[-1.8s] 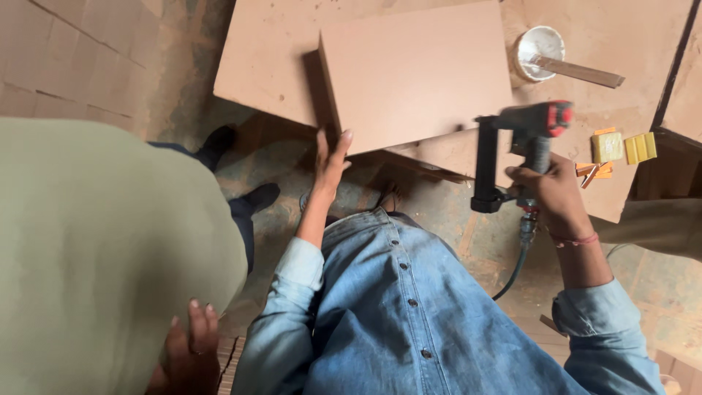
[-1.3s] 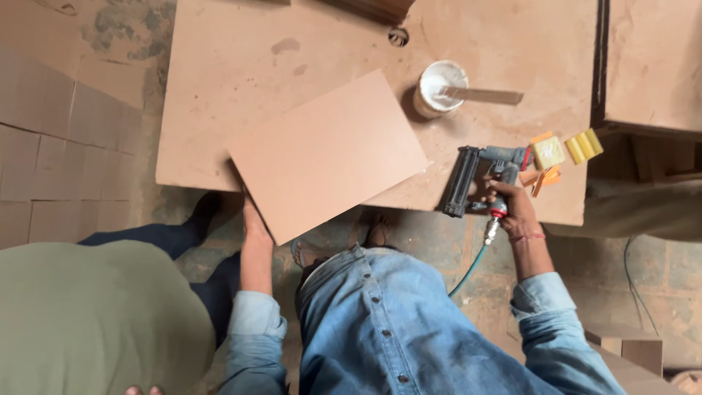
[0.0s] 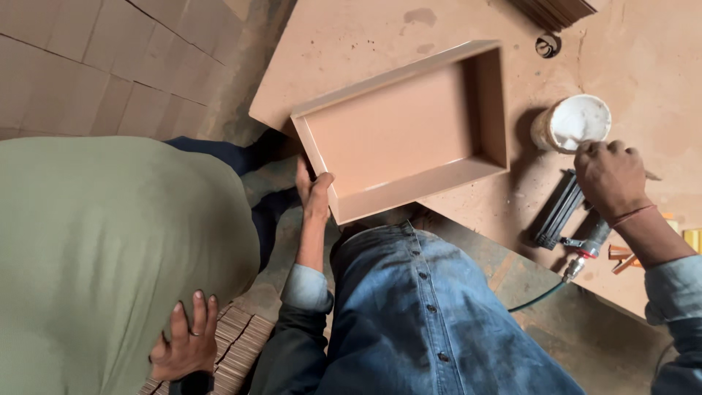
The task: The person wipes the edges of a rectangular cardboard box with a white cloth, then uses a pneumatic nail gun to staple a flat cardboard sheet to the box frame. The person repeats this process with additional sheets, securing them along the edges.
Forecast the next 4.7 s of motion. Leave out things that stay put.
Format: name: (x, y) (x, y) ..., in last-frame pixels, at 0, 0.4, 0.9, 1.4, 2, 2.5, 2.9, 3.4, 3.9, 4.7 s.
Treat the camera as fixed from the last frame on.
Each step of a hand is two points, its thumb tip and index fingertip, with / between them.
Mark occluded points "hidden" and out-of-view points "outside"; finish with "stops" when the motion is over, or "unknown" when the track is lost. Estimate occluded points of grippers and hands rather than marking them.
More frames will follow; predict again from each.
rectangular brown board box: (404, 129) (411, 130) (404, 150) (444, 111) (411, 98) (409, 98) (407, 97) (431, 129) (434, 130) (425, 134)
wooden glue spreader with white tip: (614, 157) (586, 157) (588, 181) (605, 193) (543, 115) (518, 142) (492, 199) (513, 199) (433, 219) (449, 207)
left hand: (329, 175)/(317, 145) (330, 167)/(319, 131) (331, 154)/(334, 134) (388, 81)/(389, 66) (331, 75)/(330, 44) (327, 77)/(328, 45) (322, 80)/(323, 49) (343, 149)/(338, 139) (322, 140)/(323, 116) (341, 174)/(343, 153)
right hand: (590, 153)/(596, 142) (600, 173)/(597, 167) (593, 200)/(585, 200) (603, 207)/(593, 202) (538, 130)/(539, 105) (526, 154)/(517, 133) (508, 205)/(493, 183) (504, 224)/(515, 203) (449, 237)/(451, 213) (443, 229)/(451, 211)

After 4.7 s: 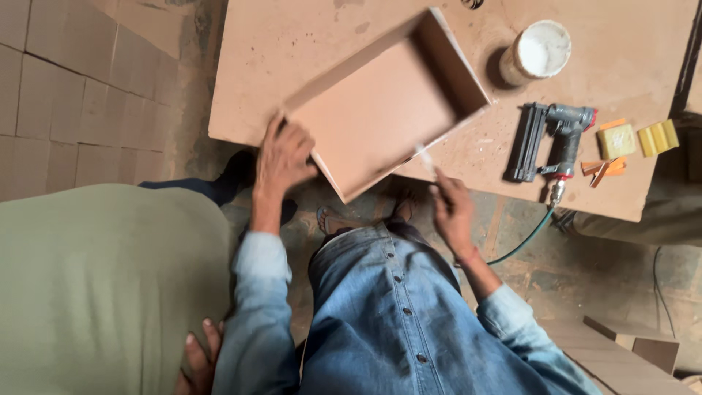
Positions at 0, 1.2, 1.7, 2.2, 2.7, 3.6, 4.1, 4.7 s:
rectangular brown board box: (386, 105) (351, 103) (384, 103) (387, 102) (387, 102) (386, 103) (389, 101) (383, 103)
wooden glue spreader with white tip: (430, 167) (397, 226) (514, 156) (464, 159) (354, 189) (641, 73) outside outside
left hand: (318, 167)/(314, 145) (324, 176)/(323, 148) (404, 161)/(397, 152) (267, 148)/(265, 142) (277, 157)/(281, 152) (307, 159)/(299, 149) (313, 153)/(306, 149) (321, 152)/(302, 148)
right hand: (431, 190)/(433, 170) (406, 230)/(393, 214) (470, 182)/(483, 160) (439, 189)/(449, 165) (379, 214)/(373, 181) (578, 114)/(579, 95) (470, 25)/(480, 19) (457, 94)/(477, 94)

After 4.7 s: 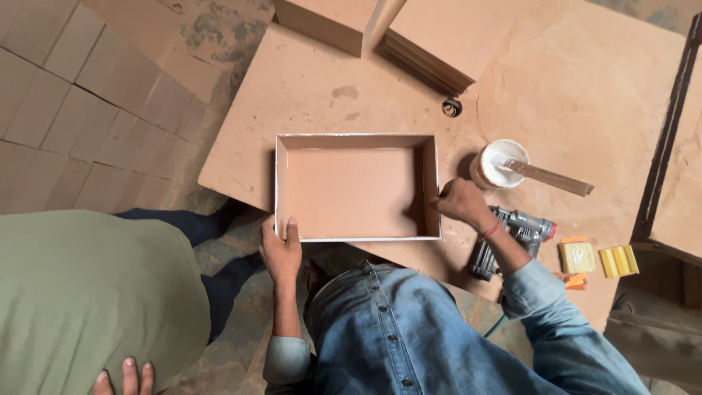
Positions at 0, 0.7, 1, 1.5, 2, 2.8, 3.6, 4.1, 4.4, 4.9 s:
rectangular brown board box: (358, 187) (362, 184) (364, 182) (374, 173) (380, 234) hidden hidden hidden hidden hidden
flat brown sheet with printed text: hidden outside outside outside (405, 154) (375, 176) stops
left hand: (292, 220)/(276, 213) (283, 172)/(260, 151) (286, 221)/(266, 208) (313, 190)/(287, 168) (327, 219)/(285, 160) (322, 227)/(293, 181) (306, 226)/(291, 200) (300, 226)/(292, 204) stops
right hand: (428, 191)/(448, 194) (427, 61)/(456, 28) (447, 55)/(460, 32) (556, 51)/(551, 51) (493, 196)/(497, 179) (448, 203)/(458, 187) (454, 240)/(457, 231) (456, 241)/(456, 230) (454, 241)/(455, 229) (518, 247)/(537, 251)

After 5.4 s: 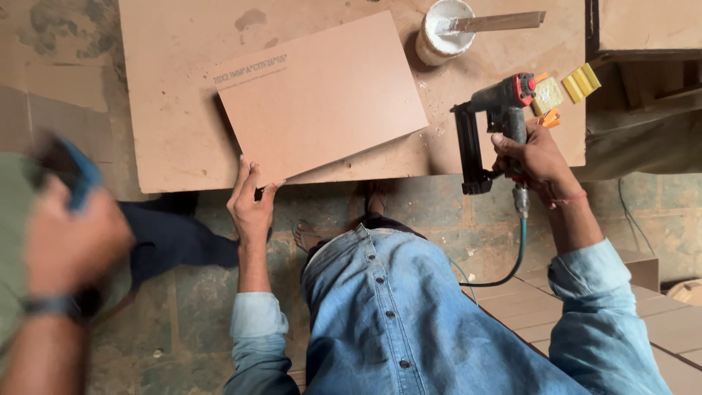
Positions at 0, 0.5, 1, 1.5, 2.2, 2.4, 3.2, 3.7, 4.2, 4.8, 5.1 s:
red and gray pneumatic nail gun: (496, 123) (447, 143) (441, 144) (440, 143) (375, 166) (370, 168) (259, 208) (203, 232) (139, 254) (62, 291) (67, 288)
flat brown sheet with printed text: (321, 99) (321, 98) (319, 97) (320, 97) (321, 97) (321, 97) (317, 99) (312, 103) (306, 102) (300, 104) (298, 104)
left hand: (272, 183)/(255, 165) (274, 181)/(257, 164) (274, 182)/(257, 164) (275, 182)/(258, 165) (282, 179)/(262, 162) (284, 179)/(263, 161) (281, 180)/(264, 162) (273, 183)/(264, 167) (268, 182)/(262, 167) (256, 202)/(258, 174) (255, 202)/(259, 173)
right hand: (491, 136)/(497, 142) (456, 160)/(467, 158) (453, 162)/(467, 161) (454, 163)/(467, 160) (419, 178)/(421, 162) (418, 178)/(422, 167) (365, 198)/(369, 183) (340, 211)/(344, 196) (311, 219)/(317, 204) (280, 232)/(287, 213) (280, 230)/(290, 214)

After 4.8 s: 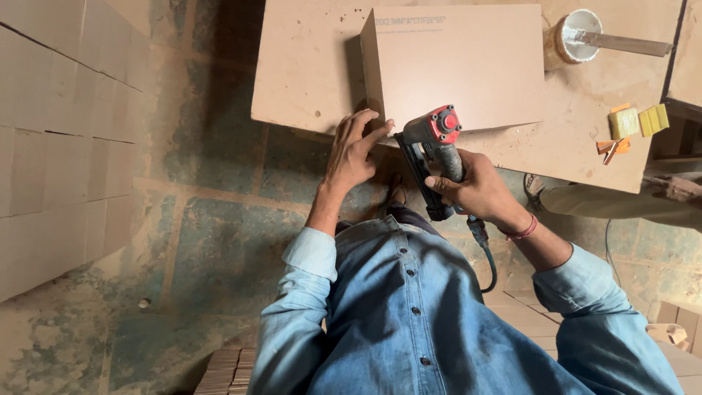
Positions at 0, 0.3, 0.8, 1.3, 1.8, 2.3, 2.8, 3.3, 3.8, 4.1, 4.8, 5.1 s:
red and gray pneumatic nail gun: (433, 151) (432, 151) (436, 151) (580, 126) (553, 145) (592, 126) (586, 72) (594, 61) (600, 49) (596, 48) (610, 44) (588, 71)
flat brown sheet with printed text: (461, 66) (459, 66) (462, 64) (468, 67) (434, 74) (436, 69) (430, 80) (427, 77) (430, 76) (428, 75) (439, 66) (438, 66)
left hand: (367, 155)/(390, 125) (367, 154)/(391, 125) (367, 154)/(392, 124) (413, 120)/(393, 97) (376, 58)/(369, 28) (527, 70)/(515, 33) outside outside outside outside outside (519, 110)/(520, 83)
right hand: (428, 182)/(429, 167) (427, 181)/(430, 168) (432, 182)/(435, 167) (556, 146)/(565, 146) (555, 166)/(551, 154) (585, 147)/(588, 142) (586, 97)/(584, 89) (597, 87)/(593, 78) (606, 77)/(599, 66) (603, 78)/(601, 68) (617, 76)/(611, 62) (603, 98)/(589, 83)

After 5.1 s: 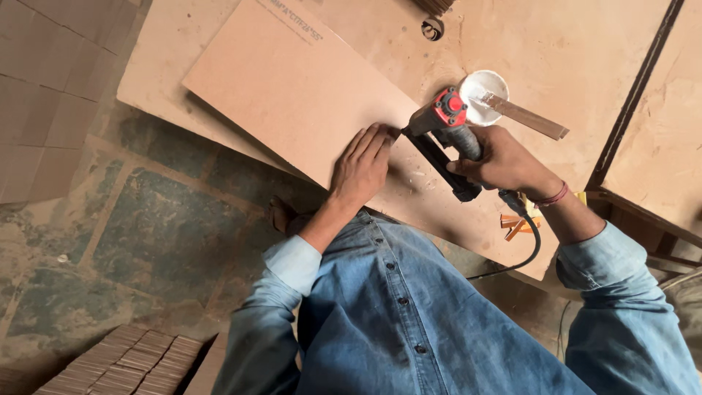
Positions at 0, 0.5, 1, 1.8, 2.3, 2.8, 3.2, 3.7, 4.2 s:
red and gray pneumatic nail gun: (445, 136) (437, 137) (418, 161) (400, 191) (440, 171) (446, 195) (471, 163) (454, 101) (450, 110)
flat brown sheet with printed text: (302, 93) (300, 92) (302, 97) (306, 103) (289, 95) (254, 64) (297, 82) (294, 77) (296, 74)
left hand: (389, 160)/(391, 132) (380, 153)/(383, 136) (361, 182)/(357, 163) (358, 195)/(350, 182) (303, 199)/(293, 171) (210, 49)/(146, 19) (365, 115)/(353, 71) (388, 132)/(392, 108) (386, 136)/(387, 115)
right hand: (453, 169)/(449, 149) (445, 170)/(442, 151) (430, 194)/(428, 179) (411, 224)/(416, 207) (439, 204)/(443, 190) (440, 220)/(445, 204) (464, 196)/(465, 176) (454, 135)/(462, 128) (454, 144)/(454, 133)

